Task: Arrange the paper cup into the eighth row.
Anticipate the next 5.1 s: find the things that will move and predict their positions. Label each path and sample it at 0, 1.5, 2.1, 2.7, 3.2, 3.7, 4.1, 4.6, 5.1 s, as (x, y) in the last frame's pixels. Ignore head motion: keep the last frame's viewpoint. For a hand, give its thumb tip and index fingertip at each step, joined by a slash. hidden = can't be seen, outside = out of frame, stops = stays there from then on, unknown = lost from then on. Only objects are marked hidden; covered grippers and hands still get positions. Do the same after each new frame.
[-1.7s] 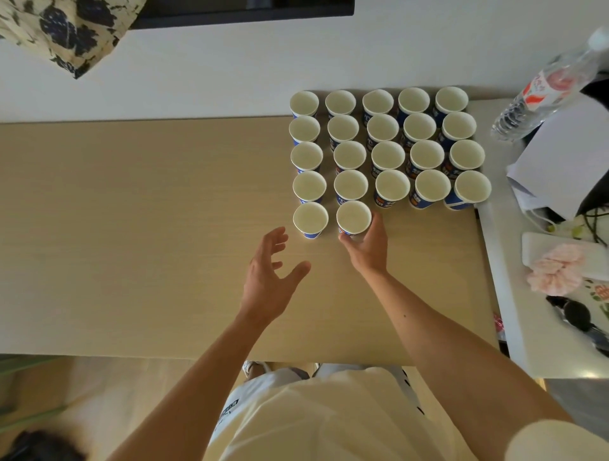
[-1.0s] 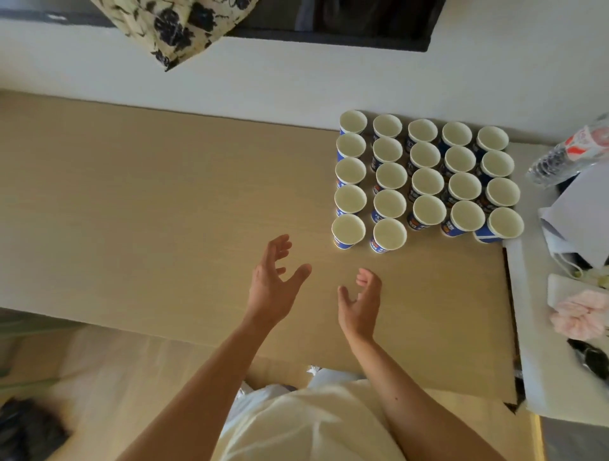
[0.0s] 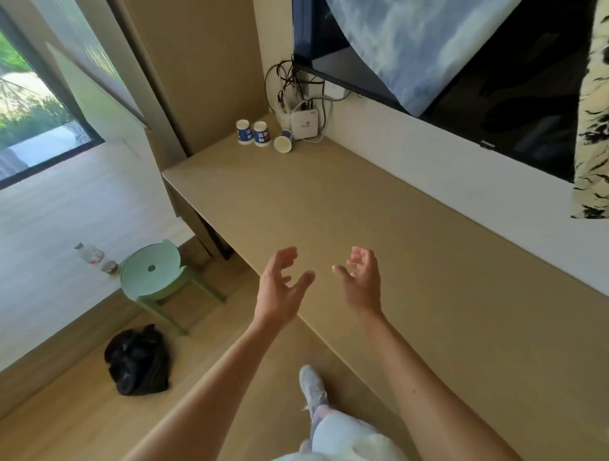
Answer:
blue and white paper cup: (244, 132) (243, 127) (246, 140) (240, 138) (288, 147) (355, 211) (442, 302) (573, 423) outside
blue and white paper cup: (261, 134) (255, 126) (259, 142) (273, 144) (319, 168) (386, 248) (484, 378) outside outside
left hand: (312, 270)/(297, 248) (236, 127)/(238, 111) (242, 135)/(242, 126) (232, 130)/(236, 126) (278, 152)/(285, 133) (344, 229)/(355, 193) (425, 329)/(451, 291) outside/(603, 422) outside
right hand: (336, 266)/(353, 249) (250, 130)/(260, 109) (257, 137)/(262, 129) (264, 136)/(276, 138) (298, 168)/(320, 161) (356, 244)/(392, 243) (445, 360)/(502, 384) outside outside

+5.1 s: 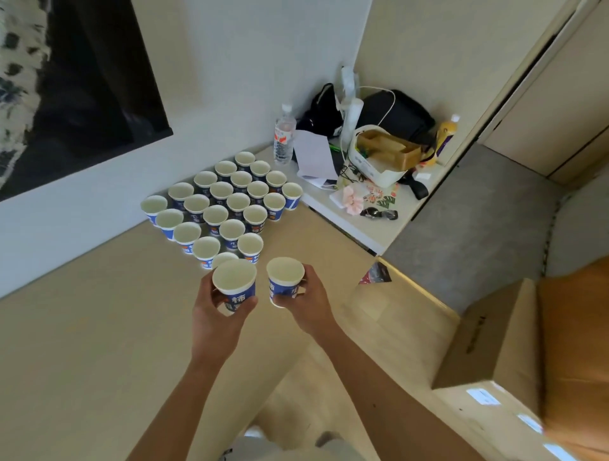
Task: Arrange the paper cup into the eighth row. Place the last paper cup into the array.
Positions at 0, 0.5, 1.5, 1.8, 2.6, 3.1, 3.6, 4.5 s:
blue and white paper cup: (235, 284) (257, 237) (291, 234) (289, 234) (303, 192) (301, 209) (296, 211) (295, 215)
blue and white paper cup: (285, 279) (279, 236) (278, 229) stops
left hand: (254, 301)/(230, 271) (269, 259)/(240, 238) (295, 255)/(265, 244) (294, 256)/(264, 245) (306, 220)/(287, 201) (295, 228)/(268, 220) (287, 233)/(263, 227) (255, 271)/(230, 263)
right hand: (274, 300)/(288, 272) (275, 257)/(278, 233) (277, 246)/(276, 230) (274, 243)/(271, 225) (299, 224)/(294, 201) (294, 231)/(299, 216) (289, 231)/(293, 215) (300, 268)/(303, 249)

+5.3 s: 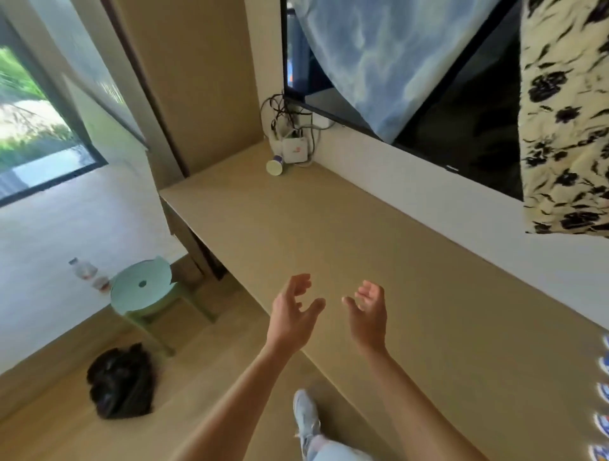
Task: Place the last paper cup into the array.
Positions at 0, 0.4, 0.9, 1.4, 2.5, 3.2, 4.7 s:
blue and white paper cup: (275, 166) (275, 166) (275, 166) (275, 162) (296, 179) (377, 272) outside
left hand: (323, 298)/(310, 275) (272, 237)/(267, 219) (259, 178)/(262, 166) (257, 159)/(277, 153) (285, 180)/(294, 166) (357, 278)/(384, 254) outside
right hand: (345, 299)/(363, 285) (294, 235)/(309, 227) (279, 192)/(292, 184) (279, 177)/(292, 172) (280, 183)/(302, 175) (354, 266)/(388, 270) outside

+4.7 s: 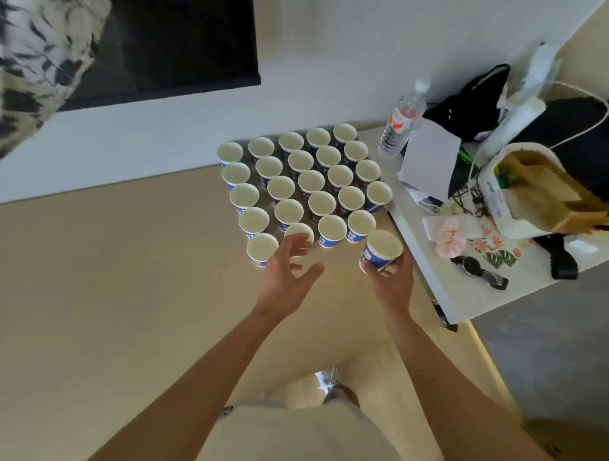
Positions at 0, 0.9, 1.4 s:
blue and white paper cup: (382, 251) (390, 229) (388, 220)
left hand: (321, 264)/(308, 239) (368, 251)/(354, 237) (363, 249)/(350, 237)
right hand: (363, 263)/(389, 251) (378, 239)/(396, 230) (382, 236)/(393, 228)

